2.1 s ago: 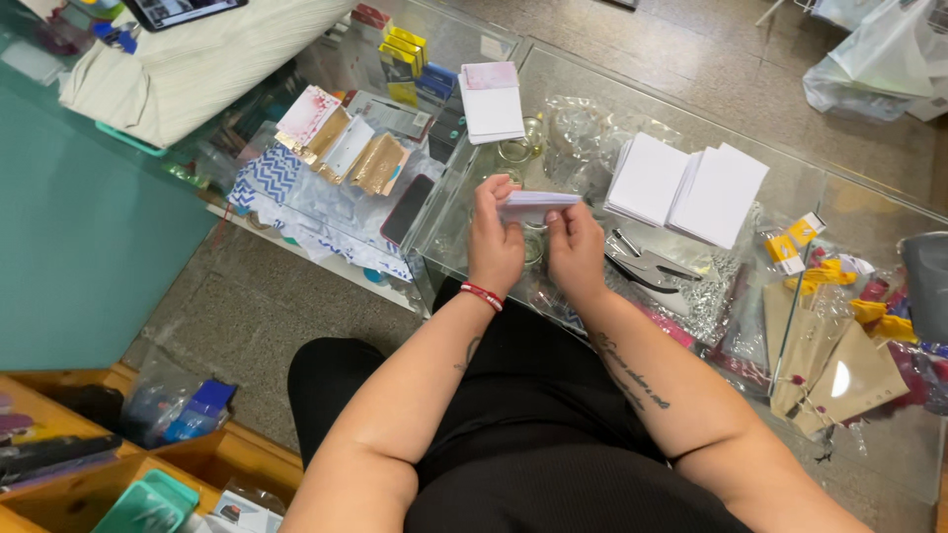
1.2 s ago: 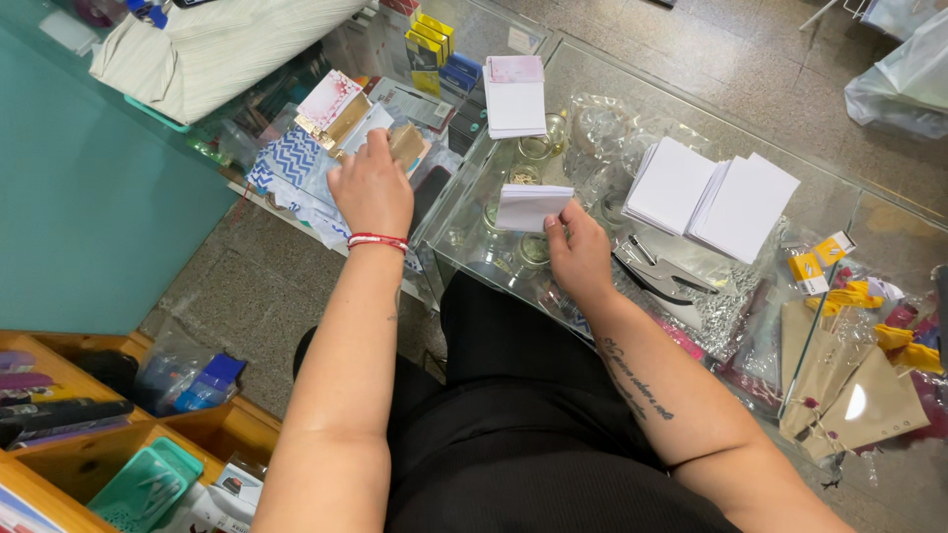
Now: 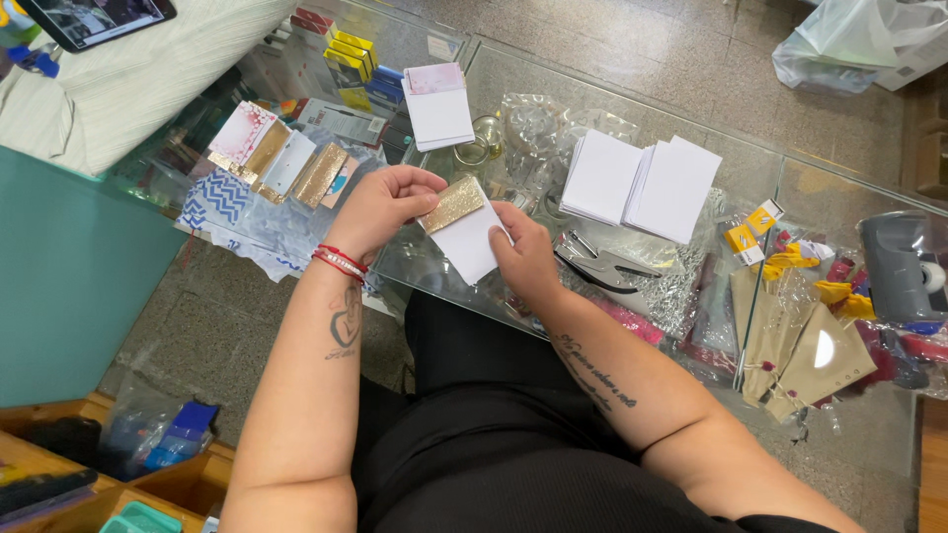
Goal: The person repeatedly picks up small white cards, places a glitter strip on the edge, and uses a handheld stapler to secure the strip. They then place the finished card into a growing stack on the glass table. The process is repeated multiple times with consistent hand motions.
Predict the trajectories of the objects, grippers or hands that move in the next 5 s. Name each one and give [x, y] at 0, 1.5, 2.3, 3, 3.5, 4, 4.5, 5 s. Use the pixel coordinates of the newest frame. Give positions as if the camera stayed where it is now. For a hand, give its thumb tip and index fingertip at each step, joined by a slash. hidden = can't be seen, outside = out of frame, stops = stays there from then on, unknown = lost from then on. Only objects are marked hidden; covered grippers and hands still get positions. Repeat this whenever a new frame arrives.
small bunch of white cards: [468, 234] [482, 198] [497, 182] [465, 179] [464, 180] [484, 169] stops
gold glitter strip: [452, 204] [449, 204] [475, 213] [491, 204] [489, 205] [507, 207] [506, 205] [512, 201]
black and chrome plier stapler: [603, 265] [603, 265] [603, 265] [603, 265] [588, 262] [519, 238] [518, 229] [525, 224]
left hand: [437, 200]/[442, 183] [453, 190]/[450, 179] [473, 202]/[468, 198] [476, 213]/[470, 204] [475, 215]/[468, 205] [493, 215]/[486, 201] [493, 214]/[487, 204] [504, 214]/[493, 203]
right hand: [493, 231]/[476, 208] [499, 216]/[508, 182] [493, 215]/[498, 208] [568, 243]/[591, 217] [569, 272]/[605, 247] [510, 246]/[511, 229] [509, 236]/[508, 255] [517, 231]/[517, 253]

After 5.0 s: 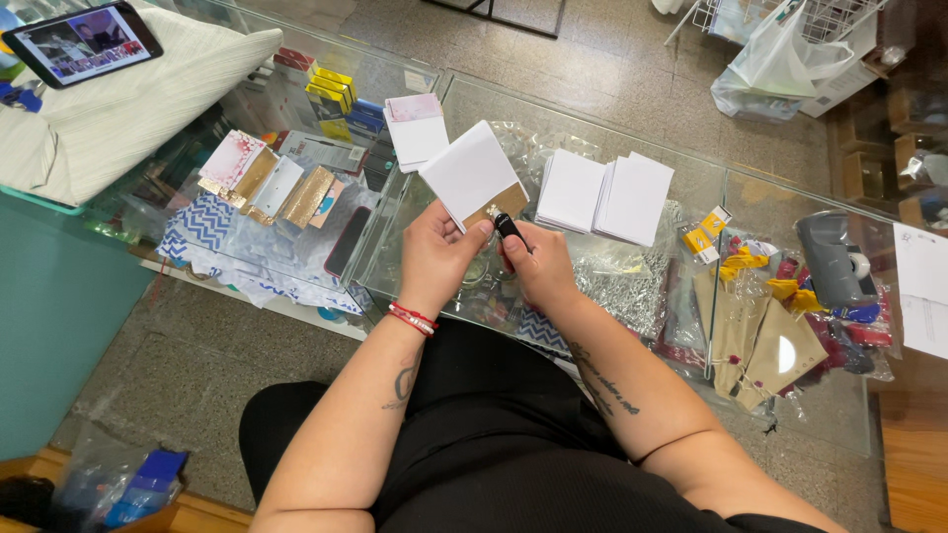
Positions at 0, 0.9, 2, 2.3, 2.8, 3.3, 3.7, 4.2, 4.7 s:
small bunch of white cards: [472, 178] [423, 192] [426, 131] stops
gold glitter strip: [496, 207] [392, 180] [417, 106] stops
black and chrome plier stapler: [508, 230] [490, 264] [496, 257] [495, 258] [555, 274] [570, 271] stops
plain white card: [572, 190] [572, 190] [572, 190] [572, 190] [572, 190] [572, 190] [576, 183] [574, 181] [471, 214]
left hand: [490, 219]/[479, 210] [404, 178]/[383, 180] [416, 118]/[388, 98] [418, 128]/[397, 108] [477, 212]/[483, 203] [499, 232]/[504, 224] [498, 235]/[503, 226] [490, 200]/[510, 227] [474, 207]/[465, 201]
right hand: [502, 235]/[502, 258] [478, 290]/[506, 250] [492, 285]/[503, 246] [493, 285]/[501, 246] [548, 292]/[559, 256] [559, 228]/[559, 201] [558, 210]/[557, 209] [566, 199]/[560, 185] [535, 232]/[532, 200]

